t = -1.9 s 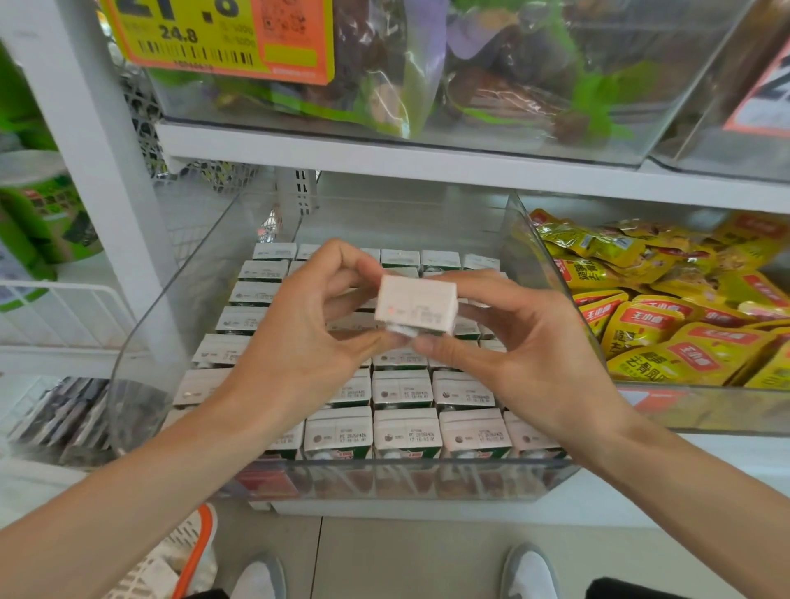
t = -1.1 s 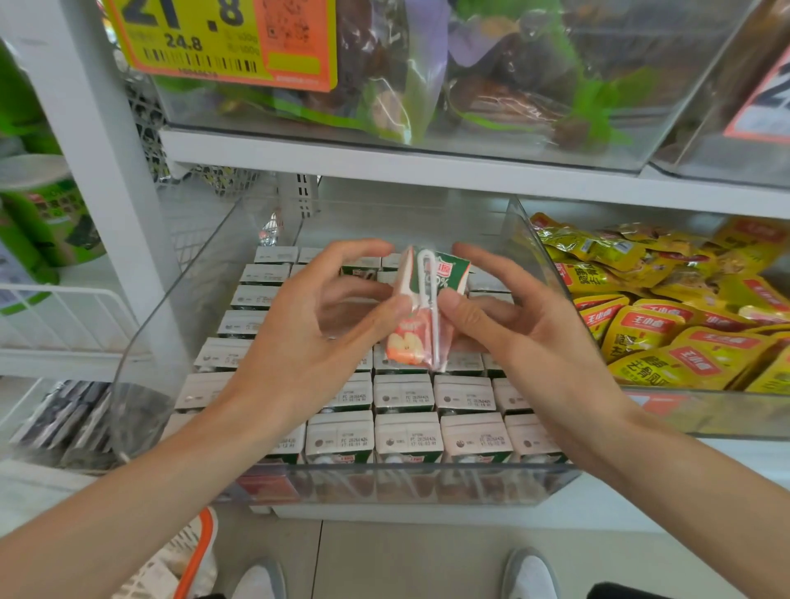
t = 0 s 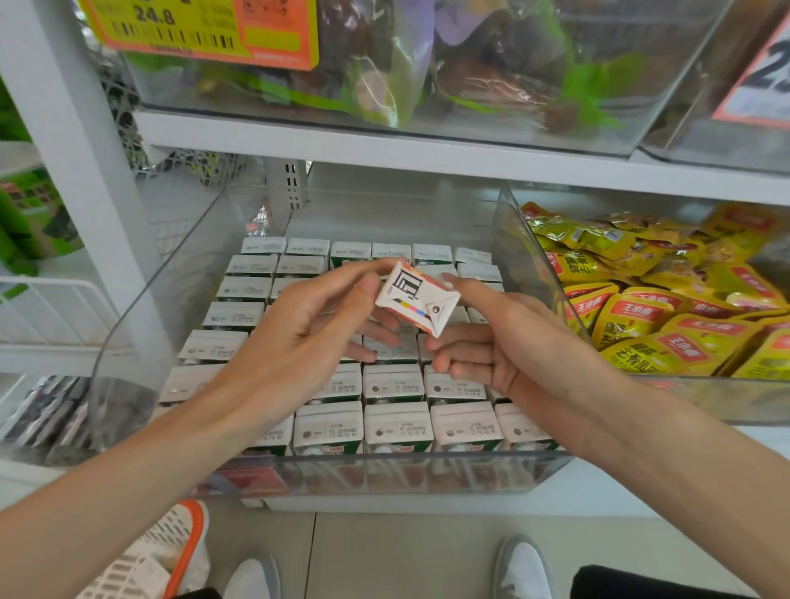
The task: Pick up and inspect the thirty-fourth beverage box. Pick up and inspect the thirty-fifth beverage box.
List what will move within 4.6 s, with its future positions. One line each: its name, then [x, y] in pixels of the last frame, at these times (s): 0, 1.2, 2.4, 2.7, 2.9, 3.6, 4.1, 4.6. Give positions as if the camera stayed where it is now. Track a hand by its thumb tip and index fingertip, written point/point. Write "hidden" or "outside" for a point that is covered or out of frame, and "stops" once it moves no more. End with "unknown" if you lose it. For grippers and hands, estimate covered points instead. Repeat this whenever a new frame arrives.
small juice carton with red apple print: [417, 300] [385, 250] [346, 270] hidden hidden hidden hidden [343, 268]
small juice carton with red apple print: [301, 264] [301, 264] [301, 264] [301, 264] [287, 264] [325, 239] [405, 279] [430, 300]
left hand: [371, 282]/[406, 261] [314, 303]/[317, 274] [300, 322]/[306, 307] [293, 321]/[294, 298] [293, 320]/[295, 298] [309, 282]/[293, 235] [375, 268]/[401, 272] [385, 288]/[421, 290]
right hand: [437, 273]/[418, 300] [397, 257]/[400, 214] [356, 271]/[348, 258] [303, 264]/[306, 256] [304, 272]/[309, 254] [377, 220]/[375, 206] [432, 286]/[441, 268] [454, 307]/[458, 294]

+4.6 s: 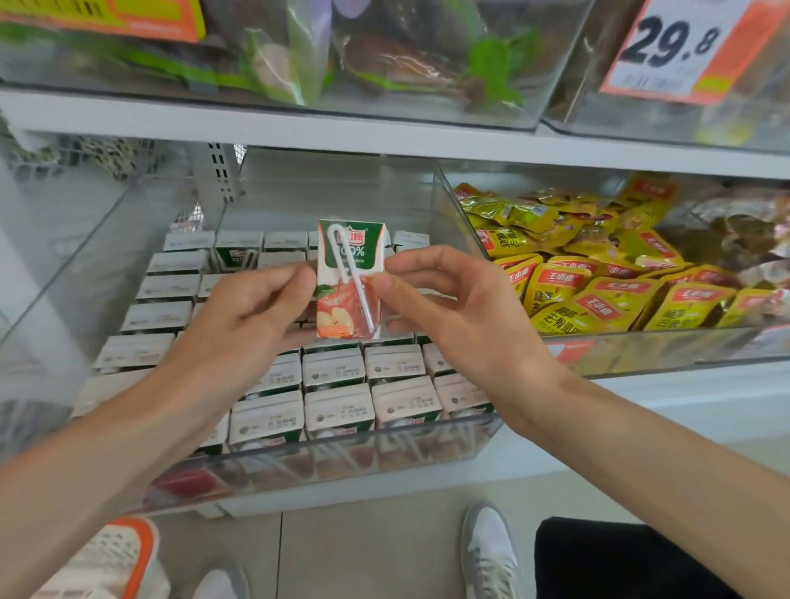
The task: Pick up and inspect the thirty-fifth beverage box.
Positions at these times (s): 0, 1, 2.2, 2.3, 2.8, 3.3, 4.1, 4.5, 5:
small juice carton with red apple print: [351, 279] [330, 287] [325, 280] [332, 284] [326, 278] [335, 277] [341, 277] [348, 277] [345, 282]
left hand: [314, 273]/[352, 273] [328, 280]/[348, 266] [322, 296]/[327, 261] [322, 293]/[327, 259] [288, 268]/[324, 266] [320, 282]/[332, 247] [313, 282]/[317, 265] [340, 313]/[328, 258] [330, 310]/[314, 257]
right hand: [384, 286]/[390, 274] [337, 325]/[329, 279] [348, 304]/[354, 276] [356, 307]/[359, 278] [357, 294]/[359, 270] [358, 291]/[352, 282] [365, 284]/[357, 269] [352, 311]/[354, 272] [356, 310]/[355, 258]

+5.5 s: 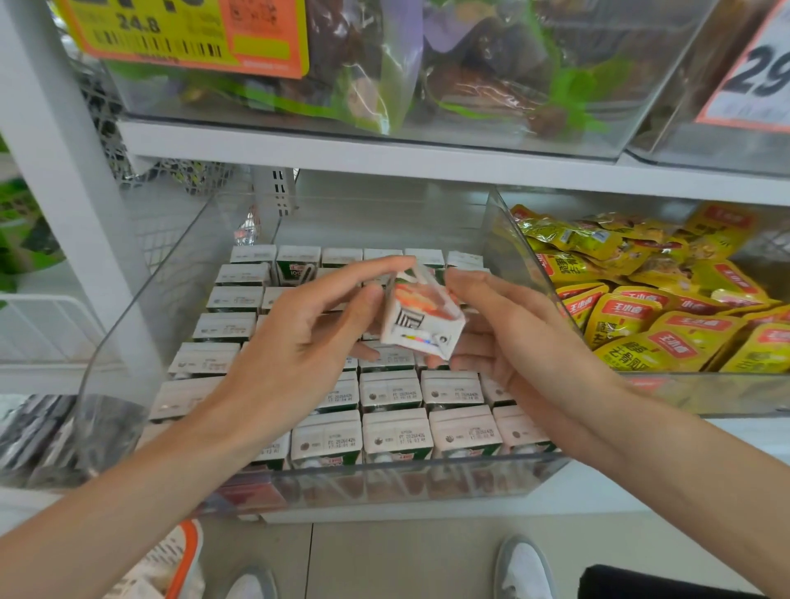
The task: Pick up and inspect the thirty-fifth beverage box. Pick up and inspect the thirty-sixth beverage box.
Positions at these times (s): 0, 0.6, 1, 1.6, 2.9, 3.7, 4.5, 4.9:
small juice carton with red apple print: [422, 312] [410, 309] [393, 301] [389, 293] [293, 270] stops
small juice carton with red apple print: [243, 273] [243, 273] [243, 273] [243, 273] [243, 273] [237, 251] [380, 318] [406, 324]
left hand: [374, 292]/[409, 257] [379, 288]/[401, 245] [382, 338]/[377, 279] [380, 327]/[379, 272] [266, 320]/[274, 305] [250, 311]/[246, 286] [367, 323]/[380, 295] [374, 313]/[395, 296]
right hand: [448, 276]/[427, 289] [438, 282]/[434, 277] [411, 336]/[419, 291] [396, 318]/[402, 250] [271, 270]/[275, 263] [252, 249]/[254, 236] [412, 313]/[418, 285] [438, 315]/[438, 320]

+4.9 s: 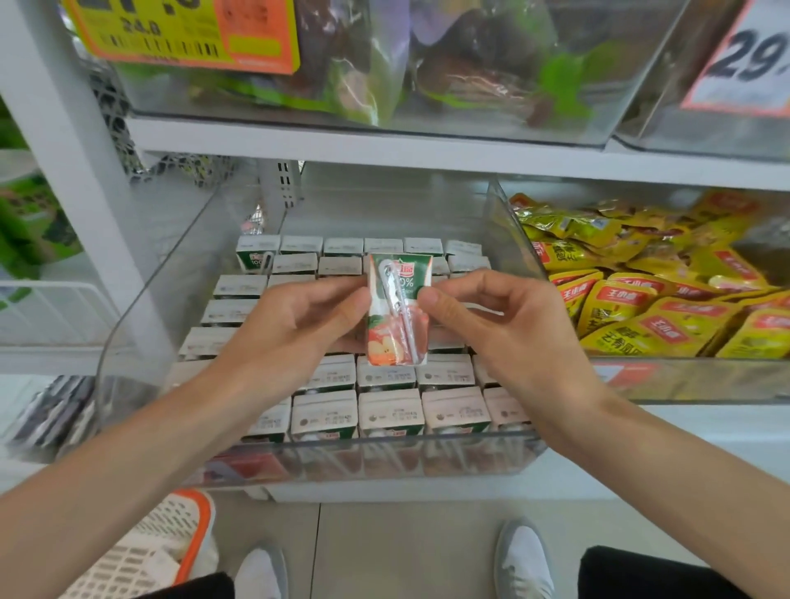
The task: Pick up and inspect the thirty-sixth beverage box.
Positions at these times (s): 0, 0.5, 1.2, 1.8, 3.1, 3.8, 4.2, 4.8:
small juice carton with red apple print: [399, 309] [390, 342] [364, 332] [389, 323] [371, 300] [376, 292] [368, 296] [371, 287]
left hand: [368, 299]/[390, 283] [359, 323]/[395, 317] [332, 318]/[363, 310] [358, 307]/[387, 299] [360, 309]/[363, 279] [365, 291]/[383, 280] [375, 299]/[359, 273] [366, 304]/[365, 268]
right hand: [429, 300]/[430, 305] [421, 328]/[425, 338] [398, 333]/[400, 329] [425, 323]/[421, 316] [391, 315]/[394, 300] [392, 302]/[390, 299] [389, 307]/[385, 291] [385, 318]/[393, 278]

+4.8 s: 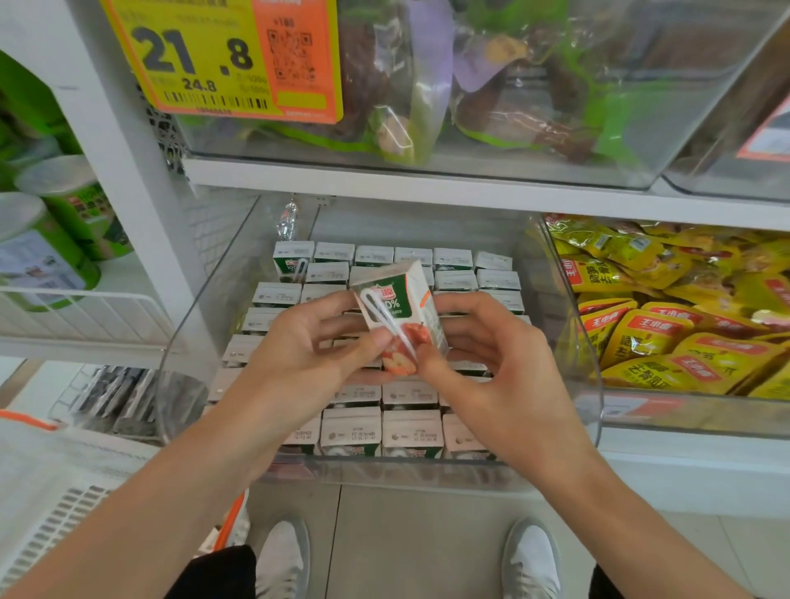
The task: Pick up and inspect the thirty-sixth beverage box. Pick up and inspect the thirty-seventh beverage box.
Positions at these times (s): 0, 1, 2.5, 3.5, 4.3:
small juice carton with red apple print: [400, 315] [422, 326] [244, 261] [219, 261] [285, 269]
left hand: [394, 333]/[395, 294] [392, 303]/[413, 268] [316, 350]/[314, 316] [315, 347]/[312, 308] [312, 348]/[310, 315]
right hand: [412, 347]/[422, 306] [450, 299]/[450, 272] [331, 282]/[343, 239] [288, 265]/[284, 256] [298, 252]/[292, 224]

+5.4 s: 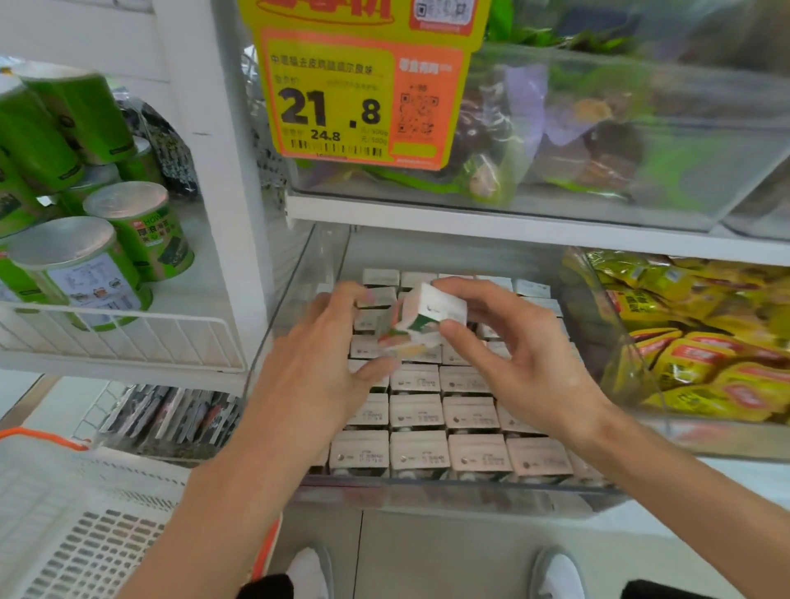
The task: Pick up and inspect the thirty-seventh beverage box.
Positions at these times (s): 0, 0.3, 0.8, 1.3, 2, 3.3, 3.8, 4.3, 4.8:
small juice carton with peach print: [420, 321] [466, 342] [475, 351] [470, 354] [476, 346] [466, 351] [466, 348] [470, 354] [479, 338]
left hand: [405, 355]/[380, 291] [472, 368]/[480, 324] [474, 341]/[481, 315] [457, 332]/[474, 319] [488, 343]/[493, 333] [487, 352]/[489, 326] [467, 364]/[453, 330] [495, 378]/[469, 328] [467, 326]/[476, 281]
right hand: [447, 324]/[438, 287] [496, 344]/[492, 296] [506, 353]/[513, 333] [505, 358]/[508, 349] [498, 349]/[475, 335] [495, 349]/[477, 328] [484, 360]/[474, 333] [491, 374]/[485, 317] [507, 329]/[516, 281]

